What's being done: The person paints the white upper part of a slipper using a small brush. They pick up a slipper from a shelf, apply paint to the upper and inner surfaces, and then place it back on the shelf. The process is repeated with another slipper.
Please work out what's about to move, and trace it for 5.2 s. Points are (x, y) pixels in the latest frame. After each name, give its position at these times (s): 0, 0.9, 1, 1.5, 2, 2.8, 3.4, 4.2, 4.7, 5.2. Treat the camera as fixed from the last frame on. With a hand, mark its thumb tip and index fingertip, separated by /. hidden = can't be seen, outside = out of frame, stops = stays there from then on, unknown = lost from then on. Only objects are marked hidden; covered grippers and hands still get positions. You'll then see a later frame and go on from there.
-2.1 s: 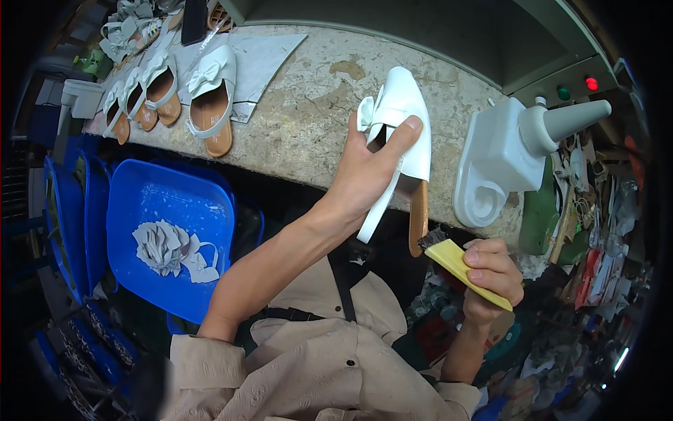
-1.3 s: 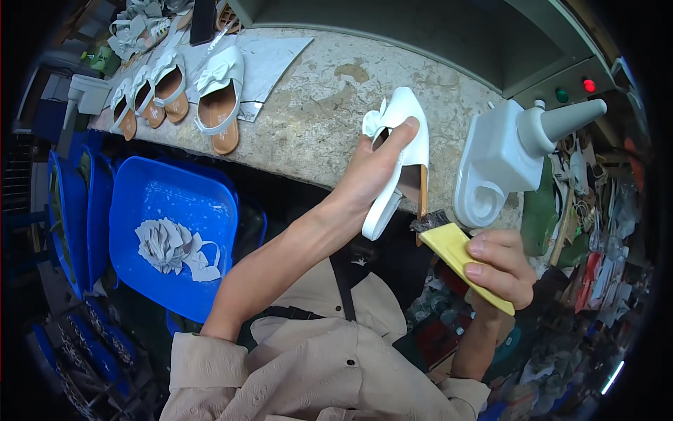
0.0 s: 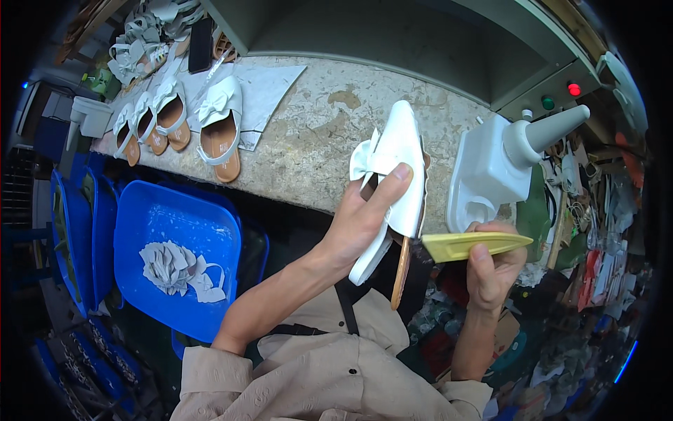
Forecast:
white slingback slipper with bow: (397, 195) (402, 203) (401, 204) (393, 199) (384, 200) (384, 222) (368, 217) (352, 162) hidden hidden
yellow-handled brush: (469, 246) (471, 241) (476, 228) (459, 269) (430, 284) (485, 191) (491, 227) (478, 259) (554, 302) (552, 312)
left hand: (406, 168)/(415, 166) (402, 193)/(413, 189) (403, 200)/(414, 191) (395, 206)/(401, 196) (383, 198)/(394, 188) (381, 230)/(394, 207) (354, 237)/(374, 171) (354, 204)/(342, 155) unknown
right hand: (474, 245)/(480, 223) (478, 241)/(480, 219) (483, 232)/(485, 208) (446, 271)/(468, 264) (416, 296)/(435, 286) (489, 199)/(492, 176) (488, 239)/(507, 212) (471, 264)/(486, 243) (570, 302)/(558, 291) (564, 312)/(554, 302)

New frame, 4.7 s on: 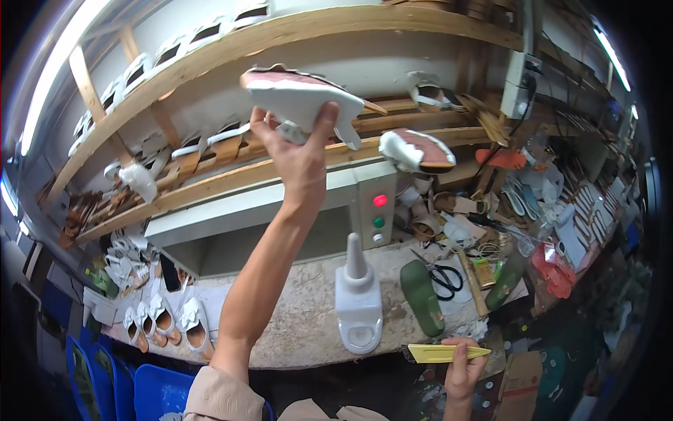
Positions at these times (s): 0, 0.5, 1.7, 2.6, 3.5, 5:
white slingback slipper with bow: (303, 100) (382, 66) (385, 83) (389, 78) (389, 78) hidden
yellow-handled brush: (444, 354) (482, 351) (484, 348) (480, 351) (477, 355) (456, 309)
white slingback slipper with bow: hidden hidden hidden (373, 40) (392, 73) (393, 351)
left hand: (332, 109)/(274, 96) (396, 73)/(363, 69) (404, 79)/(368, 69) (397, 53)/(371, 44) (428, 86)/(406, 82) (357, 397)/(374, 397)
right hand: (461, 343)/(447, 343) (494, 342)/(481, 343) (496, 341)/(484, 346) (493, 343)/(480, 347) (491, 347)/(476, 352) (439, 302)/(437, 309)

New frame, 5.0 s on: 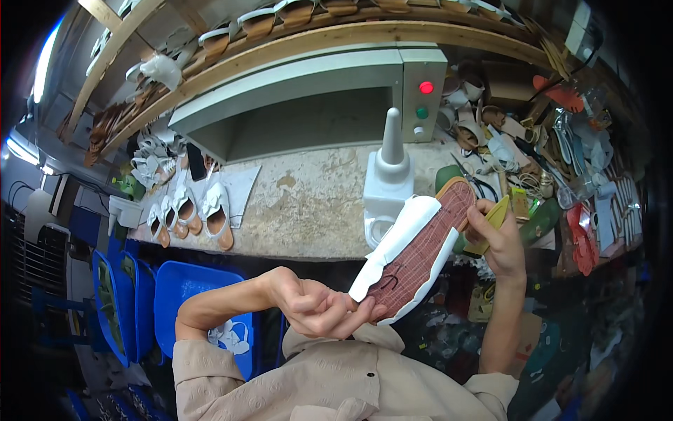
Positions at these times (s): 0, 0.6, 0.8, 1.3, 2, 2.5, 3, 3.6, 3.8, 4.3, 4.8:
yellow-handled brush: (489, 224) (422, 261) (411, 265) (412, 270) (406, 268) (392, 269) (422, 242) (399, 238) (400, 233) (401, 238) (359, 237)
white slingback slipper with bow: (414, 253) (346, 272) (330, 271) (326, 281) (336, 275) (321, 289) (322, 274) (309, 262) stops
left hand: (364, 300)/(383, 304) (290, 282)/(279, 270) (275, 279)/(262, 267) (266, 290)/(265, 279) (271, 289)/(270, 255) (301, 265)/(354, 275) (300, 277)/(333, 261) (288, 266)/(321, 255) (294, 269)/(318, 251) (312, 283)/(320, 246) (328, 289)/(320, 247)
right hand: (472, 209)/(469, 217) (412, 242)/(407, 240) (400, 242)/(397, 240) (400, 247)/(397, 237) (389, 256)/(394, 241) (364, 269)/(365, 255) (425, 243)/(425, 234) (402, 243)/(398, 232) (401, 235)/(399, 228) (403, 235)/(407, 225) (363, 240)/(374, 226)

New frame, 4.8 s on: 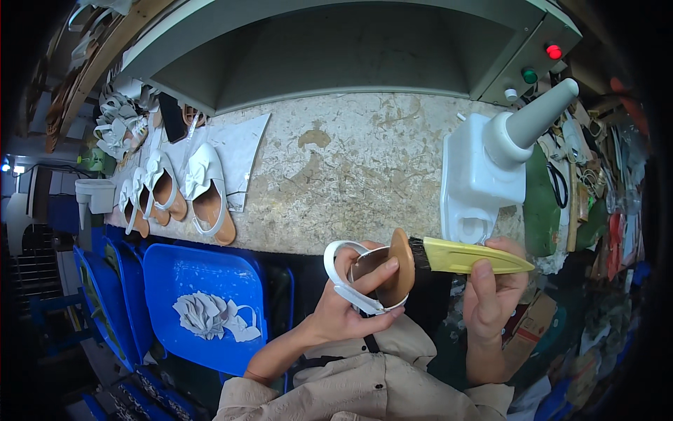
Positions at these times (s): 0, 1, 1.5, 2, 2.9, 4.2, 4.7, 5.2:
yellow-handled brush: (469, 257) (454, 302) (471, 269) (454, 277) (430, 326) (414, 344) (435, 286) (456, 334)
white slingback slipper with bow: (381, 276) (385, 293) (382, 294) (377, 291) (372, 282) (371, 270) (372, 260) (369, 268)
left hand: (398, 312)/(399, 263) (392, 327)/(395, 257) (388, 328)/(392, 259) (380, 316)/(385, 252) (367, 293)/(377, 244) (350, 255)/(377, 245) (348, 245)/(376, 230) (341, 285)/(363, 236)
right hand: (480, 266)/(491, 240) (461, 303)/(464, 305) (474, 275)/(484, 255) (455, 284)/(469, 268) (422, 328)/(441, 319) (414, 350)/(422, 345) (434, 291)/(441, 279) (460, 317)/(471, 313)

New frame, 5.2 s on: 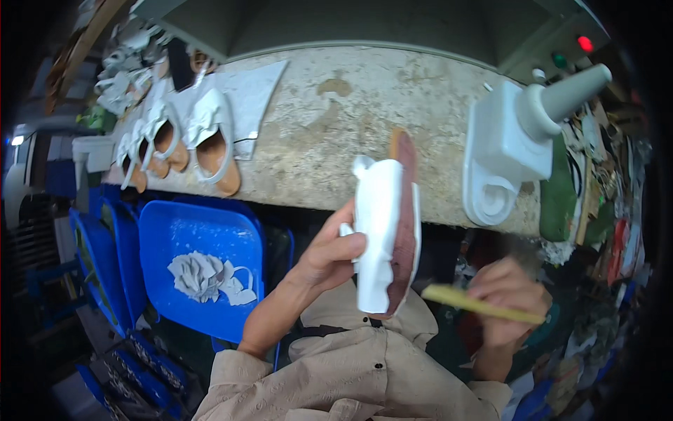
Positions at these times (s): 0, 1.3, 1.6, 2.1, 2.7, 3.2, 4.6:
yellow-handled brush: (478, 305) (466, 265) (460, 291) (455, 312) (452, 312) (459, 325) (488, 227)
white slingback slipper with bow: (387, 226) (394, 216) (396, 214) (398, 213) (400, 211) (398, 211) (397, 218)
left hand: (358, 241)/(380, 193) (387, 242)/(393, 188) (391, 235)/(396, 184) (397, 221)/(401, 184) (400, 210)/(406, 187) (399, 212)/(405, 185) (399, 233)/(400, 185)
right hand: (484, 287)/(496, 283) (469, 273)/(483, 254) (457, 296)/(474, 282) (452, 317)/(467, 308) (450, 327)/(453, 325) (458, 330)/(465, 325) (494, 234)/(499, 210)

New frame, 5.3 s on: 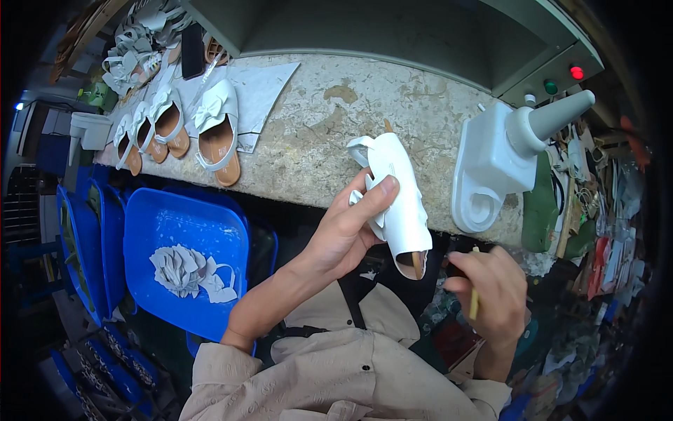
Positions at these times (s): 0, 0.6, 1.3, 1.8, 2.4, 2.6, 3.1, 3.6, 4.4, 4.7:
yellow-handled brush: (474, 286) (494, 267) (517, 268) (495, 289) (488, 295) (496, 300) (490, 277) (470, 294) (462, 308) (436, 300)
white slingback slipper with bow: (397, 202) (411, 215) (408, 233) (411, 239) (406, 235) (408, 236) (403, 231) (403, 234) (398, 236) (395, 227)
left hand: (388, 180)/(401, 171) (392, 256)/(378, 208) (398, 267)/(431, 220) (399, 270)/(426, 214) (398, 267)/(423, 206) (397, 268)/(424, 207) (403, 268)/(414, 198) (410, 272)/(412, 197) (406, 274)/(407, 195) (397, 264)/(382, 192)
right hand: (451, 274)/(462, 263) (471, 254)/(475, 258) (524, 280)/(532, 255) (493, 300)/(506, 290) (488, 316)/(491, 303) (500, 313)/(500, 302) (496, 291)/(503, 268) (467, 307)/(478, 297) (438, 326)/(458, 318) (442, 307)/(459, 296)

